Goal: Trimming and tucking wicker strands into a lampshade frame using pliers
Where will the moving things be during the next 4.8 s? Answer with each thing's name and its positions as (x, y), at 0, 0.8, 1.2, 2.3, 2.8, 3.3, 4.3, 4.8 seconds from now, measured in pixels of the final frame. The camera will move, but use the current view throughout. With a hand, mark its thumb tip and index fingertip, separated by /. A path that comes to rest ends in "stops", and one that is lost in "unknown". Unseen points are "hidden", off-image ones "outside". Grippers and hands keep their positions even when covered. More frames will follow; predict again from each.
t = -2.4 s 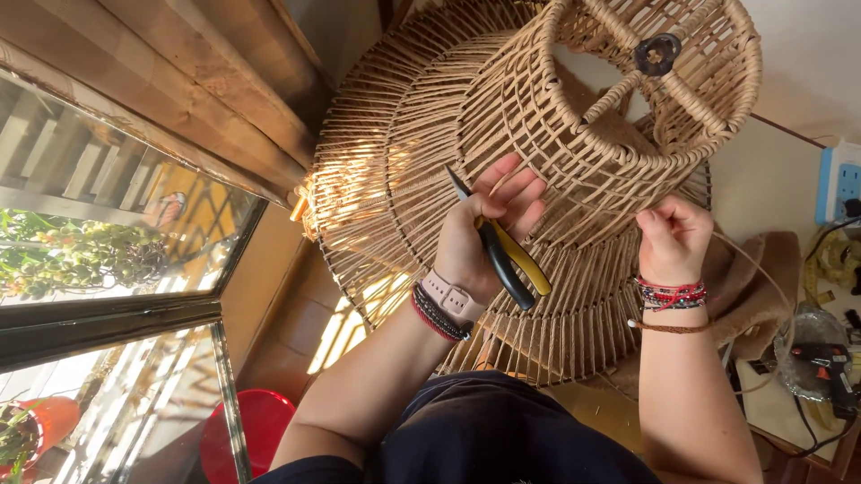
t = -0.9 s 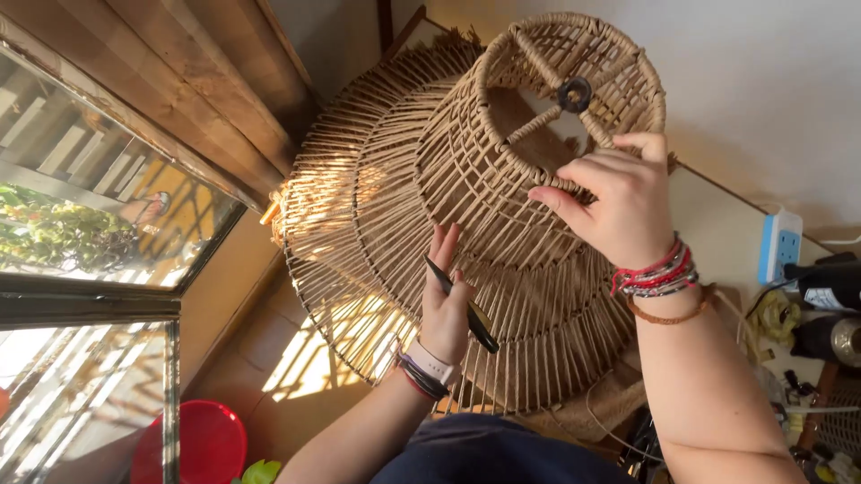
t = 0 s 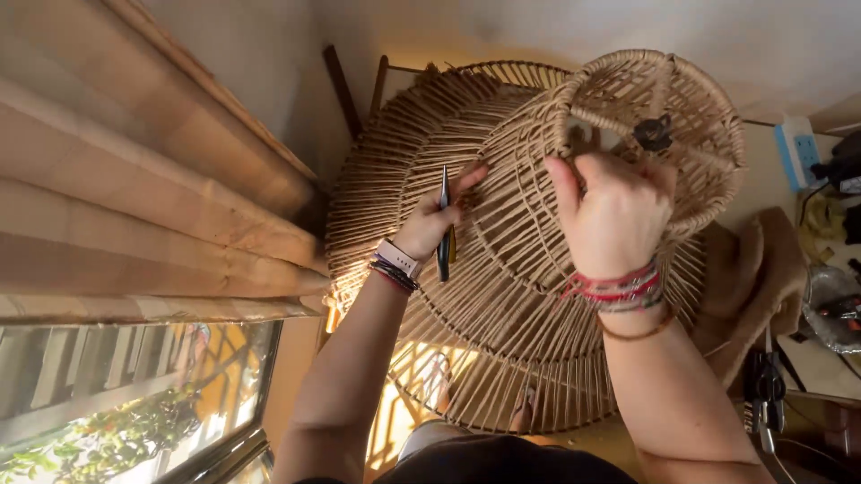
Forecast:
yellow and black needle-nose pliers: (445, 229) (474, 234) (596, 380) (548, 380) (573, 375) (566, 352) (532, 313) (593, 373)
long thin wicker strand: hidden (565, 264) (610, 355) (610, 373) (611, 364) (573, 326) (446, 385) (514, 312)
left hand: (462, 222)/(485, 167) (490, 216)/(516, 168) (606, 367)/(617, 342) (572, 393)/(564, 369) (609, 389)/(599, 385) (594, 317)/(607, 317) (517, 246)/(510, 257) (552, 303)/(567, 290)
right hand: (542, 160)/(571, 168) (587, 284)/(577, 279) (626, 367)/(617, 362) (654, 391)/(652, 385) (641, 372)/(640, 369) (568, 380)/(573, 336) (521, 359)/(516, 344) (598, 402)/(605, 381)

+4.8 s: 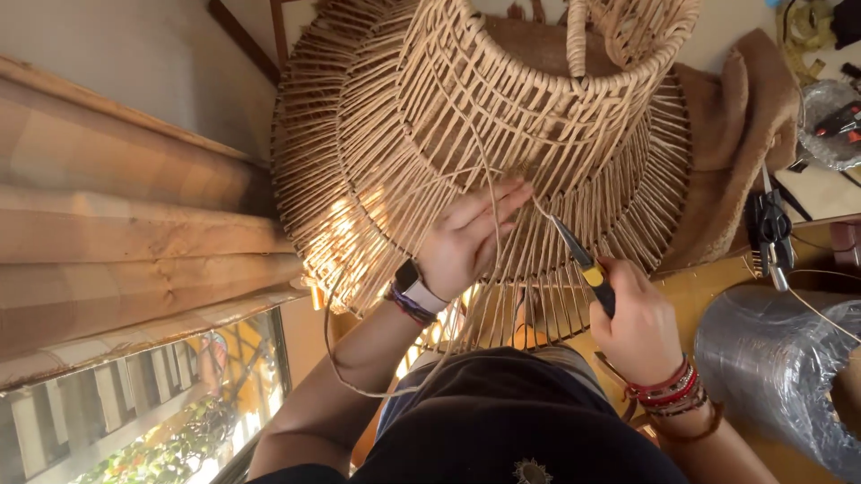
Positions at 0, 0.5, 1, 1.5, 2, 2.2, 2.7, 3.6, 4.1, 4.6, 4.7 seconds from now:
yellow and black needle-nose pliers: (589, 272) (549, 245) (568, 237) (571, 242) (604, 230) (643, 250) (595, 218) (626, 199) (700, 162) (624, 253) (609, 250)
long thin wicker strand: (495, 235) (486, 224) (486, 220) (480, 222) (479, 217) (472, 211) (488, 230) (490, 215) (601, 148) (625, 163) (601, 169)
left hand: (517, 218)/(529, 199) (481, 188)/(478, 192) (493, 190)/(480, 185) (505, 201)/(502, 201) (520, 201)/(506, 197) (600, 218)/(598, 200) (556, 197)/(550, 204) (587, 185)/(576, 192) (604, 200)/(586, 209) (627, 242)/(625, 247) (620, 249)/(613, 260)
right hand: (602, 299)/(604, 275) (565, 283)/(536, 260) (576, 271)/(570, 252) (586, 278)/(555, 247) (612, 251)/(615, 237) (657, 277)/(649, 252) (625, 256)/(587, 238) (666, 226)/(625, 225) (723, 191)/(704, 180) (638, 168)/(646, 143) (607, 165)/(630, 158)

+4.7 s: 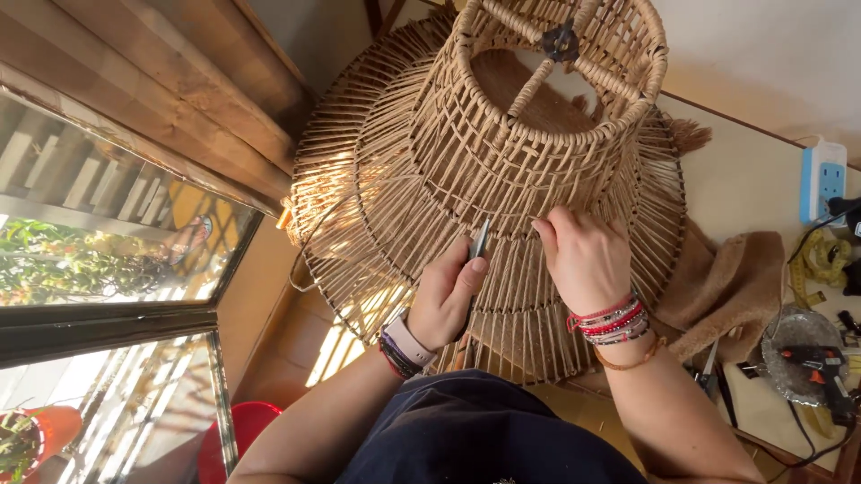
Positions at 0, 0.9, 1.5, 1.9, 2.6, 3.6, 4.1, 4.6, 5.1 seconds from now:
yellow and black needle-nose pliers: (476, 262) (462, 250) (436, 247) (406, 129) (404, 127) (416, 162) (421, 162) (423, 165) (408, 226)
long thin wicker strand: (531, 219) (567, 208) (531, 221) (516, 212) (534, 214) (531, 222) (534, 220) (515, 209) (518, 213)
left hand: (479, 260)/(480, 277) (463, 258)/(464, 271) (444, 253)/(446, 262) (434, 146)/(424, 146) (442, 138)/(435, 136) (448, 169)/(458, 168) (438, 179)/(448, 179) (433, 176)/(439, 174) (418, 195)/(437, 153)
right hand: (539, 220)/(560, 225) (598, 211)/(600, 218) (525, 229)/(543, 227) (529, 214)/(546, 220) (541, 233)/(557, 229) (547, 231)/(560, 236) (562, 221)/(555, 256) (524, 223)/(539, 223) (534, 215)/(554, 230)

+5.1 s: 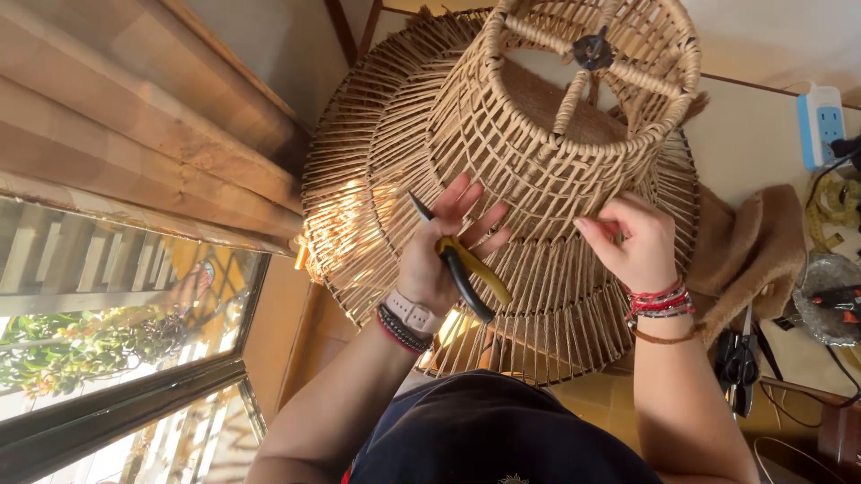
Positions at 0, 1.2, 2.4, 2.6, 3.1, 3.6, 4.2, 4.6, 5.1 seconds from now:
woven wicker lampshade: (506, 175) (506, 175) (506, 175) (506, 175) (506, 175) (506, 175) (502, 177) (524, 166) (513, 178)
yellow and black needle-nose pliers: (457, 258) (472, 199) (514, 286) (495, 254) (486, 251) (479, 243) (470, 248) (463, 213) (429, 162)
long thin wicker strand: (558, 222) (571, 212) (577, 203) (582, 205) (603, 206) stops
left hand: (464, 226)/(472, 179) (502, 186)/(495, 170) (517, 263)/(516, 225) (494, 239)/(519, 200) (483, 247)/(501, 200) (471, 247)/(492, 188) (473, 234)/(481, 191) (462, 210)/(472, 162) (437, 158)/(456, 126)
right hand: (577, 222)/(598, 233) (588, 217)/(620, 240) (604, 207)/(607, 206) (609, 207)/(617, 207) (636, 209)/(634, 209) (598, 179)/(601, 133) (564, 153)/(595, 144) (549, 88)/(592, 90) (514, 70)/(545, 102)

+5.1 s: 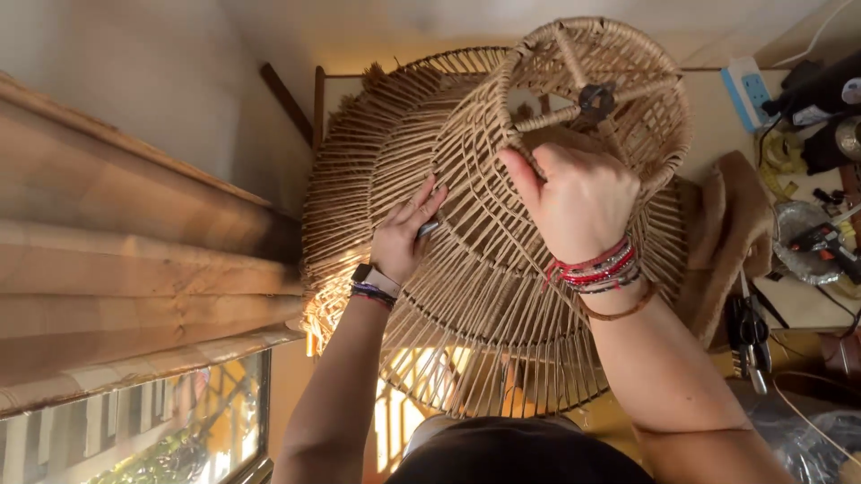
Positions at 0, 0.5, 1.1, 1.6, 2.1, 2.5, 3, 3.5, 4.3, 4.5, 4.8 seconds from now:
yellow and black needle-nose pliers: (425, 231) (447, 298) (535, 361) (466, 339) (418, 338) (476, 348) (459, 346) (568, 338) (525, 307) (558, 308) (586, 329)
long thin wicker strand: (525, 251) (529, 260) (564, 350) (550, 335) (518, 314) (518, 331) (467, 292) (467, 264) (491, 247) (503, 258) (539, 283)
left hand: (431, 224)/(444, 194) (468, 282)/(477, 270) (560, 364)/(564, 343) (481, 349)/(477, 336) (441, 342)/(450, 324) (494, 354)/(499, 334) (483, 303)/(493, 294) (461, 283)/(464, 277) (491, 259)/(485, 262) (488, 259)/(480, 251) (544, 291)/(540, 285)
right hand: (503, 151)/(537, 170) (554, 294)/(543, 280) (579, 355)/(582, 348) (585, 335)/(587, 326) (573, 328)/(575, 321) (536, 337)/(538, 334) (479, 413)/(486, 367) (571, 396)/(547, 382) (532, 353)/(512, 339) (575, 339)/(572, 326) (596, 360)/(589, 334)

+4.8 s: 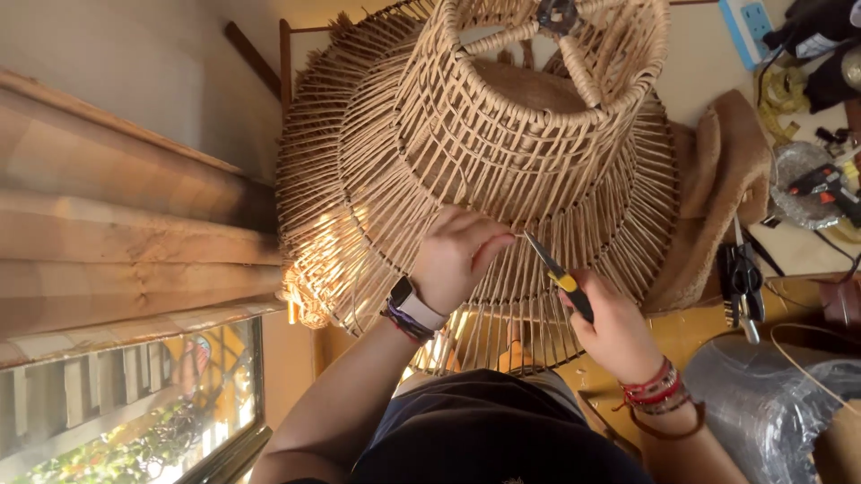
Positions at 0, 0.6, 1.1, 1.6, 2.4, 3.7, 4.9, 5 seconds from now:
yellow and black needle-nose pliers: (564, 281) (538, 252) (593, 263) (571, 239) (594, 224) (706, 167) (566, 245) (563, 244)
long thin wicker strand: (511, 234) (410, 227) (530, 226) (430, 212) (437, 215) (631, 157) (610, 161) (604, 166)
left hand: (513, 239)/(509, 234) (499, 221)/(491, 233) (536, 230)/(528, 230) (531, 221)/(522, 225) (560, 213)/(551, 219) (580, 230)/(572, 235) (567, 259)/(564, 222) (571, 254)/(562, 223)
right hand: (574, 312)/(566, 286) (557, 287)/(531, 270) (615, 293)/(597, 270) (597, 267)/(578, 266) (628, 252)/(596, 252) (703, 203)/(690, 173) (651, 159)/(664, 159) (622, 171)/(628, 165)

